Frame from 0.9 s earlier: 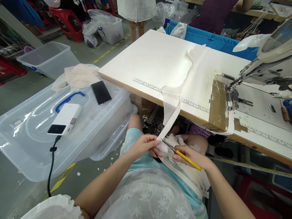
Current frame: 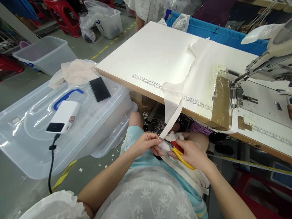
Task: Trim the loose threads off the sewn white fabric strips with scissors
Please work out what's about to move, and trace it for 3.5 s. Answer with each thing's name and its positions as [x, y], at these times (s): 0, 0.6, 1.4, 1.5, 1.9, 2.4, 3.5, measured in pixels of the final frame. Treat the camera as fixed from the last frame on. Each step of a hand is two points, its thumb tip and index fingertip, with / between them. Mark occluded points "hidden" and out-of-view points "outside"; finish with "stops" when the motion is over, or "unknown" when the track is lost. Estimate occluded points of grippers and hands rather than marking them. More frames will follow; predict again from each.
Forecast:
red and yellow scissors: [176, 150] [186, 156] [189, 159] [192, 160] [192, 158] [192, 158] [184, 153]
white fabric strip: [173, 159] [170, 148] hidden hidden hidden hidden hidden
white fabric strip: [182, 85] [182, 85] [178, 90] [160, 94] [149, 106] [156, 111] [157, 109]
left hand: [165, 139]/[161, 145] [163, 134]/[166, 138] [155, 116]/[154, 119] [136, 122]/[135, 121] [167, 144]/[167, 146] [179, 139]/[174, 144] [175, 137]/[169, 143]
right hand: [168, 150]/[182, 152] [176, 154]/[182, 158] [180, 158]/[185, 163] [184, 159]/[187, 165] [183, 157]/[185, 161] [183, 160]/[192, 164] [175, 154]/[188, 157]

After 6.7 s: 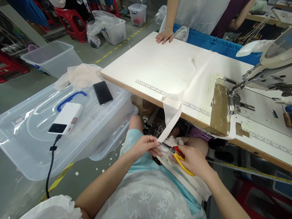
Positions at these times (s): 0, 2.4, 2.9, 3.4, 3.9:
red and yellow scissors: [177, 155] hidden [182, 172] [180, 171] [180, 172]
white fabric strip: [182, 94] [148, 109] [145, 118] [146, 121] [146, 124]
left hand: [164, 143]/[160, 147] [168, 146]/[162, 148] [166, 157]/[162, 154] [166, 155]/[161, 154] [165, 159]/[159, 159]
right hand: [170, 154]/[182, 157] [181, 159]/[182, 156] [171, 176]/[183, 179] [168, 173]/[182, 176] [168, 173]/[184, 176]

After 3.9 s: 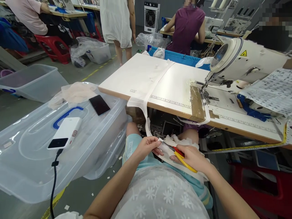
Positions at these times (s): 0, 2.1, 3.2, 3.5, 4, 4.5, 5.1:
red and yellow scissors: [178, 153] hidden [174, 139] [173, 139] [173, 140] [184, 145] [188, 152]
white fabric strip: [146, 116] [175, 135] [174, 142] [174, 142] [173, 144] hidden hidden
white fabric strip: hidden [168, 92] [168, 92] [168, 92] [168, 92] [168, 92] [155, 107]
left hand: [165, 141]/[160, 146] [160, 125]/[157, 130] [162, 130]/[160, 137] [162, 130]/[160, 137] [161, 129]/[159, 134] [159, 115]/[160, 120] [141, 132]/[139, 132]

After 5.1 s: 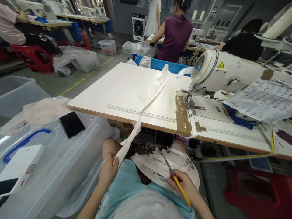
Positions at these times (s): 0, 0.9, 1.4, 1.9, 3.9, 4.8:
red and yellow scissors: [175, 178] [172, 167] [166, 166] [166, 167] [206, 184] [157, 163]
white fabric strip: [138, 122] [138, 131] [140, 130] [139, 130] [164, 168] [153, 178]
left hand: [122, 154]/[121, 153] [154, 155]/[151, 164] [150, 155]/[150, 161] [149, 156]/[147, 163] [142, 156]/[140, 159] [137, 154]/[138, 162]
right hand: [165, 179]/[173, 182] [164, 170]/[173, 172] [159, 173]/[170, 170] [157, 172]/[171, 169] [190, 179]/[193, 185] [148, 169]/[161, 164]

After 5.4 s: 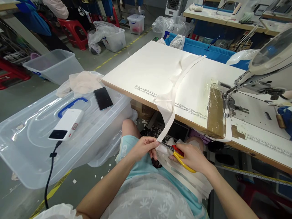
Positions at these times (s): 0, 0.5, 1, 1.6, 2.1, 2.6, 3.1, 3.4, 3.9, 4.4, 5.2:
red and yellow scissors: [177, 154] [182, 160] [191, 168] [199, 169] [192, 164] [191, 165] [187, 163] [191, 163] outside [242, 206] [196, 163]
white fabric strip: [173, 93] [173, 93] [164, 108] [151, 146] [153, 147] [154, 148] [152, 146] [153, 146] [206, 156] [183, 162] [179, 159]
left hand: [163, 142]/[159, 149] [156, 128]/[154, 122] [153, 136]/[150, 137] [182, 150]/[173, 156] [181, 148]/[175, 153] [177, 146]/[173, 155] [178, 148]/[174, 156] [180, 149]/[175, 155] [156, 136]/[156, 139] [162, 133]/[164, 136] [182, 154]/[177, 154]
right hand: [168, 154]/[181, 155] [172, 160]/[185, 162] [180, 168]/[188, 172] [189, 169]/[195, 173] [183, 168]/[195, 170] [180, 167]/[193, 170] [177, 164]/[191, 166] [178, 160]/[187, 164] [278, 177]/[275, 187] [220, 190]/[221, 191] [183, 157]/[186, 157]

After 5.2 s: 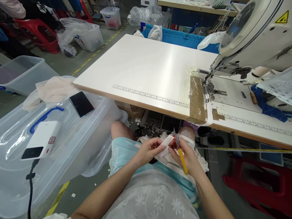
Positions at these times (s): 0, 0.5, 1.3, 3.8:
red and yellow scissors: [180, 151] [180, 158] [178, 157] [251, 90]
white fabric strip: [167, 151] [167, 155] [166, 153] [201, 99]
left hand: [167, 146]/[164, 147] [164, 144]/[160, 149] [164, 144]/[160, 149] [138, 89]/[141, 84]
right hand: [169, 149]/[173, 148] [173, 163]/[184, 164] [169, 159]/[183, 160] outside

